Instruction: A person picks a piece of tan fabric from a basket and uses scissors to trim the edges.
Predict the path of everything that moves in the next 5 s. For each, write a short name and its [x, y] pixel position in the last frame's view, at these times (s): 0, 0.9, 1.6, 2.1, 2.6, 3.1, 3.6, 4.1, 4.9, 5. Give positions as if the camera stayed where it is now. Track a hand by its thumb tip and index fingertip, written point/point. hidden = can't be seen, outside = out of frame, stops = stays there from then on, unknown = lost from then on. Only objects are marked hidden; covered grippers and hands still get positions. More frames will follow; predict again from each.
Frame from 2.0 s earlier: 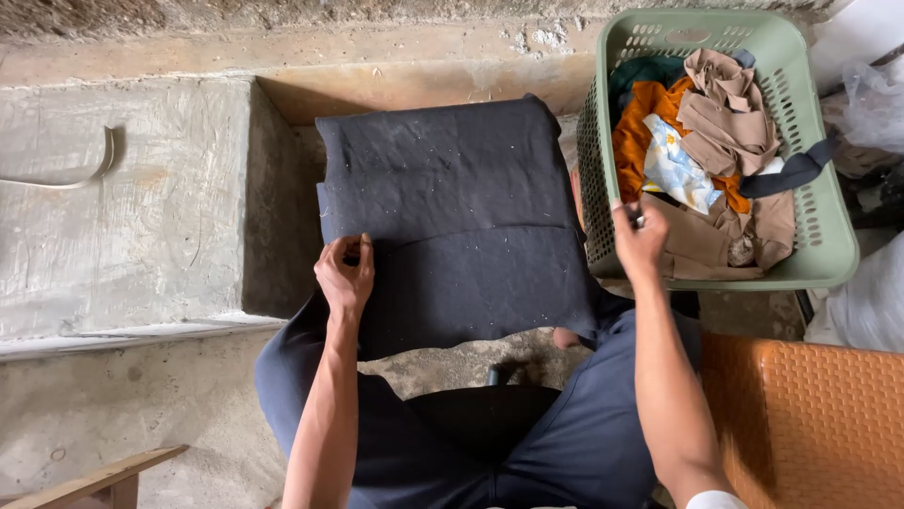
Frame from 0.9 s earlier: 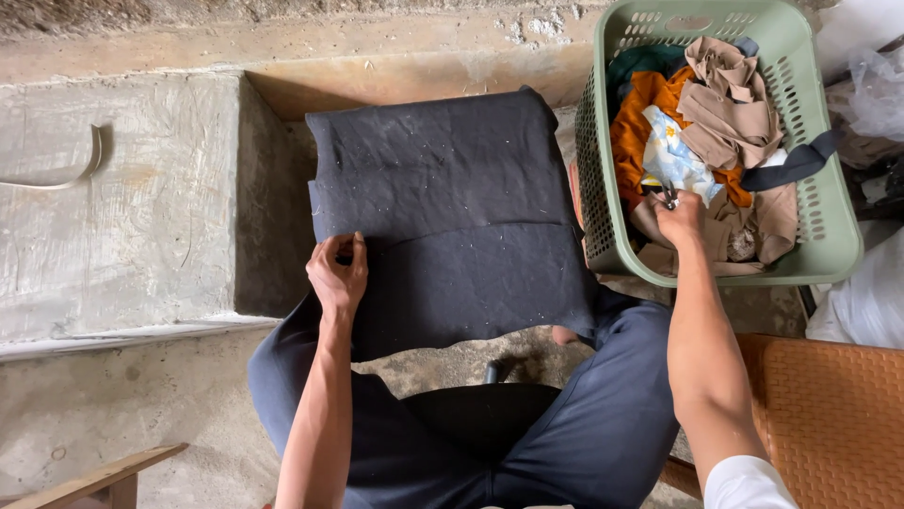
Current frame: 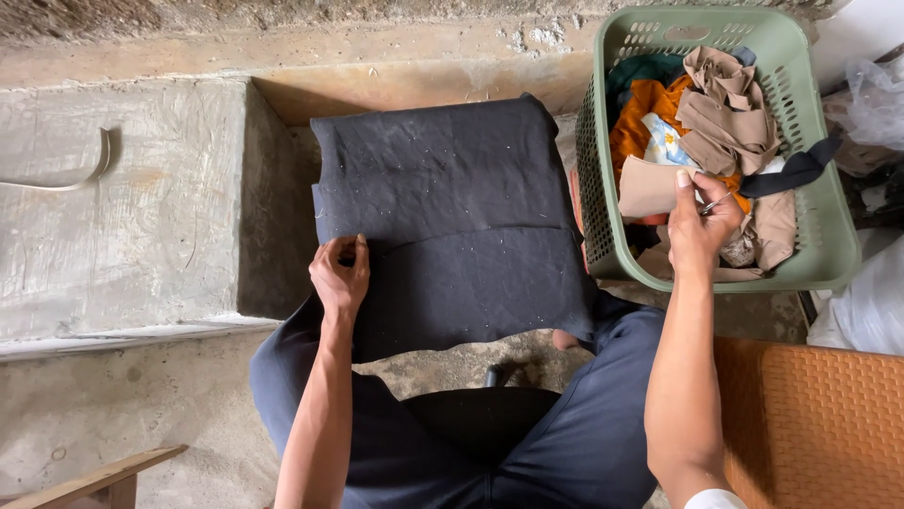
small metal thread scissors: [703, 206] [618, 191] [560, 246] [491, 307] [498, 292] [469, 308] [454, 308] [443, 312] [442, 304] [439, 305]
stack of tan fabric pieces: [653, 187] [520, 221] [465, 233] [432, 247] [425, 263] [410, 271] [397, 277] stops
single tan fabric piece: hidden hidden hidden hidden [441, 246] [424, 255] [410, 262] stops
left hand: [358, 239]/[358, 242] [513, 249]/[513, 266] [466, 233]/[460, 194] [432, 236]/[428, 206] [423, 249]/[422, 223] [411, 258]/[407, 235] [393, 279]/[390, 250] [387, 290]/[386, 251] [398, 303]/[385, 244] [408, 300]/[385, 240]
right hand: [680, 176]/[688, 179] [560, 176]/[562, 177] [517, 234]/[527, 216] [459, 299]/[450, 280] [462, 287]/[460, 284] [432, 304]/[430, 298] [422, 307]/[419, 303] [418, 314]/[413, 311] [404, 313]/[422, 294] [404, 318]/[424, 295]

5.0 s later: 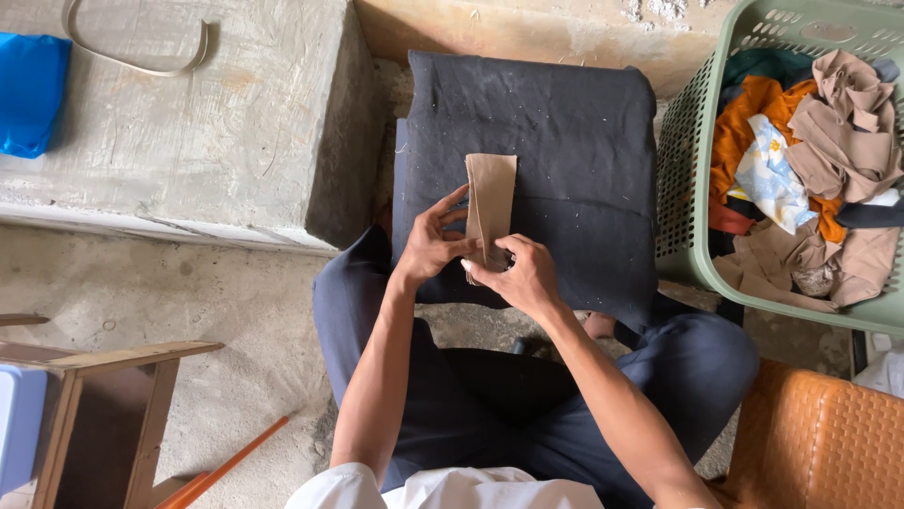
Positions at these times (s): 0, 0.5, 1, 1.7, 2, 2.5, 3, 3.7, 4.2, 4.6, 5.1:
small metal thread scissors: [508, 260] [560, 246] [638, 245] [636, 268] [643, 262] [649, 260] [670, 260] [671, 268] [666, 270] [677, 287] [672, 281]
single tan fabric piece: [493, 209] [515, 205] [557, 244] [541, 221] [541, 223] [544, 228] [538, 223] [553, 234] stops
left hand: [481, 248]/[468, 184] [470, 237]/[453, 185] [516, 222]/[576, 237] [571, 247]/[553, 234] [578, 257]/[560, 234] [582, 263]/[563, 236] [570, 255]/[550, 232] [584, 276]/[567, 235] [581, 273]/[573, 247] [594, 271]/[579, 242] [579, 283]/[566, 259]
right hand: [472, 266]/[494, 248] [527, 235]/[526, 231] [584, 230]/[583, 235] [579, 253]/[585, 255] [582, 245]/[582, 245] [595, 238]/[592, 243] [615, 231]/[609, 236] [619, 253]/[611, 249] [603, 249]/[604, 254] [619, 273]/[621, 297] [612, 257]/[608, 261]

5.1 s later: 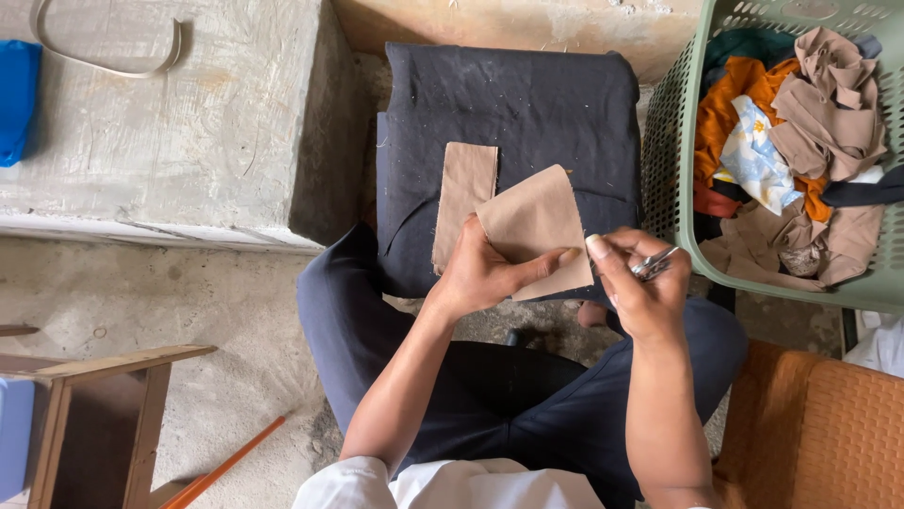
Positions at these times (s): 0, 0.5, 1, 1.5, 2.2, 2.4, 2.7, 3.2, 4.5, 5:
small metal thread scissors: [653, 264] [651, 262] [652, 253] [655, 253] [672, 247] [689, 247] [646, 247] [645, 249] [645, 247] [669, 243]
left hand: [558, 269]/[545, 245] [555, 265]/[540, 241] [556, 268]/[541, 242] [553, 272]/[540, 244] [550, 276]/[540, 247] [549, 277]/[539, 248] [559, 278]/[549, 246] [576, 275]/[566, 244] [568, 271]/[555, 247] [564, 268]/[550, 247]
right hand: [593, 242]/[589, 247] [597, 246]/[592, 245] [590, 230]/[589, 233] [598, 234]/[593, 234] [607, 223]/[604, 225] [619, 224]/[620, 223] [585, 233]/[585, 225] [583, 226]/[581, 233] [586, 223]/[585, 234] [610, 219]/[611, 210]

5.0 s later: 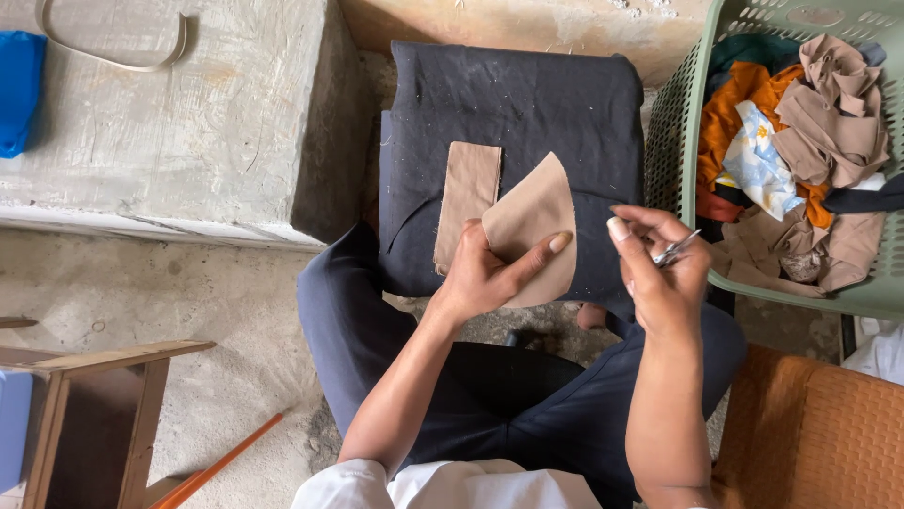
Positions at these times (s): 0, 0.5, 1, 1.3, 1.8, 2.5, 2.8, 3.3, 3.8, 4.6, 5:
small metal thread scissors: [674, 249] [648, 258] [709, 248] [655, 253] [658, 252] [657, 254] [653, 253] [706, 241] [656, 249] [648, 250] [655, 249]
single tan fabric piece: [534, 223] [547, 229] [531, 221] [541, 224] [539, 222] [542, 219] [547, 220] [537, 218] [550, 221] stops
right hand: [616, 224]/[616, 215] [589, 232]/[587, 242] [646, 211]/[638, 217] [595, 232]/[596, 224] [599, 223]/[597, 227] [600, 233]/[599, 221] [590, 228]/[592, 228] [646, 209]/[644, 205] [595, 221]/[594, 223] [587, 225]/[588, 226] [596, 219]/[594, 229]

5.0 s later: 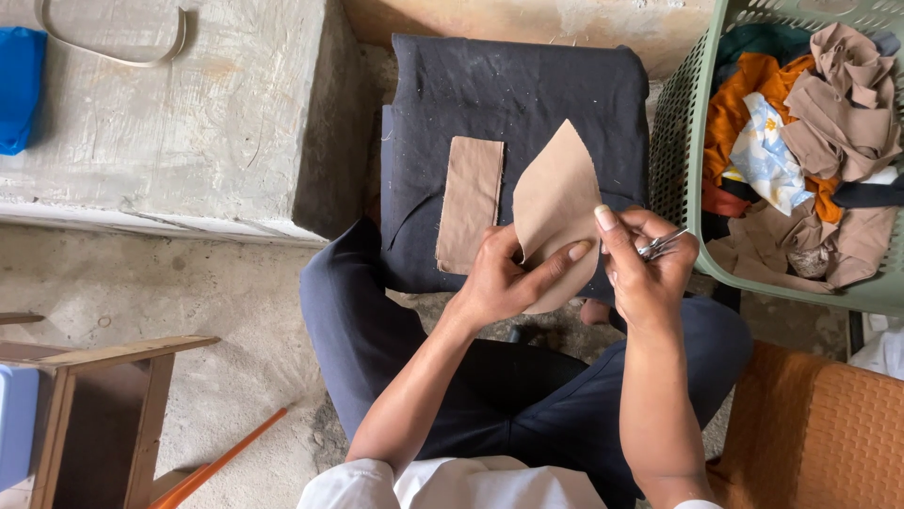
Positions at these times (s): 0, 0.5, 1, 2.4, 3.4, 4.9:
small metal thread scissors: [661, 245] [718, 224] [661, 235] [640, 218] stops
single tan fabric piece: [558, 212] [524, 204] [532, 156] [545, 149] [550, 152] [548, 157]
left hand: [576, 252]/[551, 261] [560, 237]/[541, 232] [564, 217]/[537, 165] [614, 192]/[607, 192] [618, 197]/[615, 201] [614, 209]/[612, 198]
right hand: [600, 214]/[598, 225] [655, 192]/[653, 198] [588, 232]/[592, 224] [654, 218]/[621, 233] [654, 216]/[633, 250] [655, 212]/[633, 247]

